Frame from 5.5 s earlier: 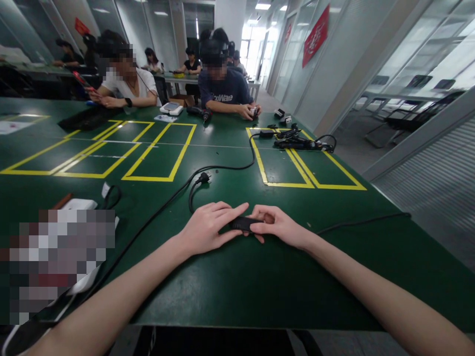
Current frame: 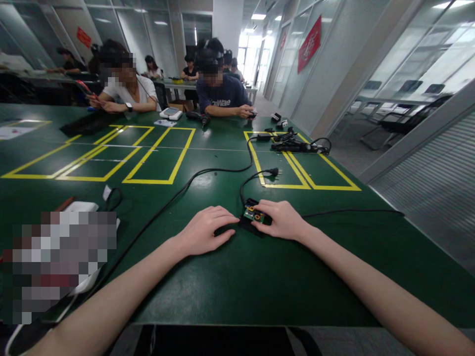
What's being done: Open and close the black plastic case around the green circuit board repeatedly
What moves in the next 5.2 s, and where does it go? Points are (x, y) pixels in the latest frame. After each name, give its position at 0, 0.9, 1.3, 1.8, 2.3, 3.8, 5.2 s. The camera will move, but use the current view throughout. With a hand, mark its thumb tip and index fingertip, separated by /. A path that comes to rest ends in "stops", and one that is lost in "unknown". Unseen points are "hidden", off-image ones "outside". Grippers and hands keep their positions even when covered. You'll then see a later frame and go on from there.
green circuit board with black power cord: (253, 215) (235, 237) (235, 236) (234, 228) (234, 229) (238, 235) (236, 229)
black plastic case lid: (252, 203) (231, 219) (229, 215) (230, 212) (233, 211) (232, 206) (232, 206)
black plastic case base: (250, 227) (234, 252) (234, 252) (234, 252) (228, 245) (237, 241) (235, 234)
left hand: (234, 231)/(241, 226) (234, 257)/(234, 223) (233, 254)/(232, 215) (232, 244)/(229, 213) (227, 226)/(231, 215) (219, 234)/(220, 235) (220, 228)/(218, 235)
right hand: (254, 222)/(252, 214) (234, 247)/(234, 230) (235, 244)/(231, 230) (236, 236)/(235, 225) (235, 234)/(231, 221) (253, 232)/(252, 234) (250, 235)/(251, 235)

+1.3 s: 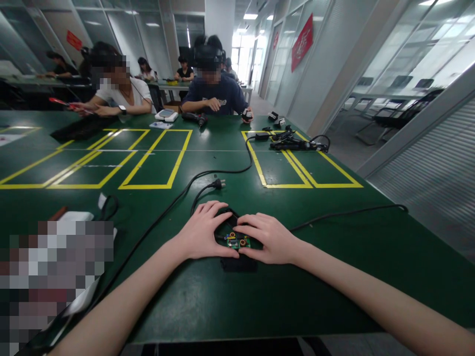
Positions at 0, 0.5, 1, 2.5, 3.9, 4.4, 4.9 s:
green circuit board with black power cord: (238, 241) (236, 232) (236, 233) (241, 241) (239, 235) stops
black plastic case base: (238, 264) (238, 264) (233, 253) (242, 249) (239, 241) stops
left hand: (237, 259)/(234, 218) (236, 249)/(231, 217) (229, 230)/(233, 218) (222, 239)/(223, 240) (223, 233)/(220, 240) (221, 234)/(218, 239) (223, 230)/(219, 237)
right hand: (239, 249)/(234, 234) (239, 240)/(238, 229) (238, 238)/(233, 225) (257, 236)/(255, 238) (254, 239)/(255, 239) (252, 239)/(251, 237) (251, 236)/(249, 235)

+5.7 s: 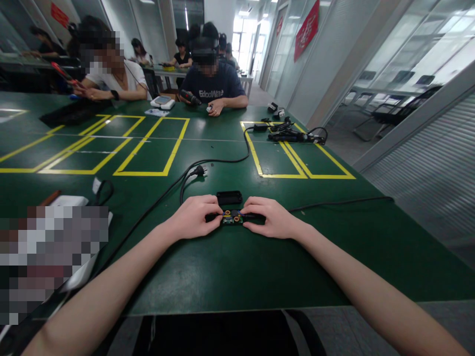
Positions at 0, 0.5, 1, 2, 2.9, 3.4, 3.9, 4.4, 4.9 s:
black plastic case lid: (229, 197) (231, 199) (233, 202) (235, 207) (235, 213) stops
left hand: (221, 216)/(221, 219) (218, 204)/(218, 204) (221, 205)/(219, 205) (224, 205)/(222, 209) (227, 211)/(224, 212) (223, 232)/(222, 219) (223, 225)/(231, 211) (227, 224)/(228, 220) (229, 225)/(227, 223)
right hand: (243, 224)/(240, 219) (243, 202)/(239, 199) (243, 207)/(242, 197) (243, 211)/(243, 208) (244, 210)/(243, 213) (245, 222)/(247, 217) (245, 226)/(245, 217) (242, 224)/(242, 217) (239, 225)/(236, 214)

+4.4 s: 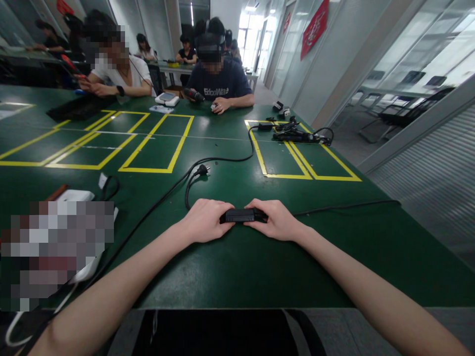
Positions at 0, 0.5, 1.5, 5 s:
left hand: (230, 223)/(232, 218) (232, 224)/(230, 222) (237, 211)/(227, 218) (231, 217)/(237, 212)
right hand: (245, 223)/(246, 216) (242, 224)/(240, 213) (249, 220)/(235, 217) unknown

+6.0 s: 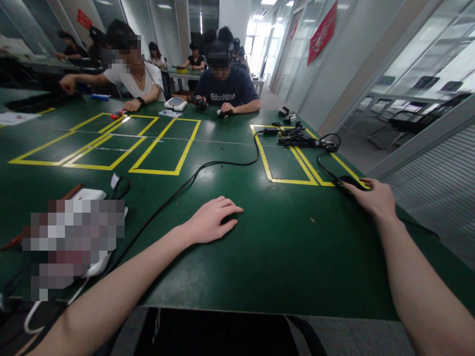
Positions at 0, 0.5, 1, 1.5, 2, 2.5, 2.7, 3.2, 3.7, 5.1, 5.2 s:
green circuit board with black power cord: (355, 183) (345, 183) (336, 184) (248, 230) (248, 221) (247, 223) (247, 222) (246, 225) (242, 220) (240, 213) (240, 212)
black plastic case lid: hidden hidden hidden (244, 217) (245, 206) (243, 204) (243, 205) (243, 206) (241, 205) (240, 201) (240, 201)
black plastic case base: (344, 186) (334, 186) (325, 186) (246, 246) (250, 244) (247, 247) (247, 247) (247, 246) (246, 237) (243, 228) (243, 228)
left hand: (236, 221)/(243, 213) (236, 222)/(240, 220) (236, 222)/(239, 221) (245, 238)/(249, 217) (241, 238)/(246, 204) (234, 222)/(237, 219) (232, 223)/(231, 222) (233, 225)/(231, 225) (231, 220)/(228, 222) (232, 221)/(232, 208) (232, 220)/(232, 207)

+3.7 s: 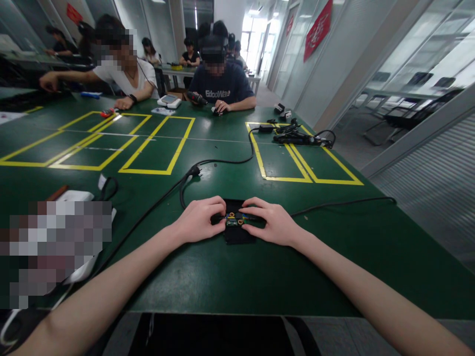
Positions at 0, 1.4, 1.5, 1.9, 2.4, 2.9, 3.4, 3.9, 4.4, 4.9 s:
black plastic case base: (240, 236) (236, 228) (236, 228) (236, 228) (236, 232) (234, 223) stops
left hand: (223, 220)/(221, 222) (225, 221)/(226, 207) (225, 219)/(226, 207) (219, 211)/(220, 208) (217, 225)/(214, 228) (216, 217)/(211, 221) (216, 217)/(213, 220) (216, 218)/(213, 220) (218, 215)/(214, 219) (219, 205)/(218, 206)
right hand: (243, 226)/(238, 215) (246, 222)/(242, 206) (246, 220)/(242, 207) (250, 211)/(252, 213) (252, 223)/(253, 226) (249, 218)/(248, 218) (248, 223)/(248, 218) (248, 224)/(253, 223) (248, 223)/(252, 223) (249, 204)/(246, 197)

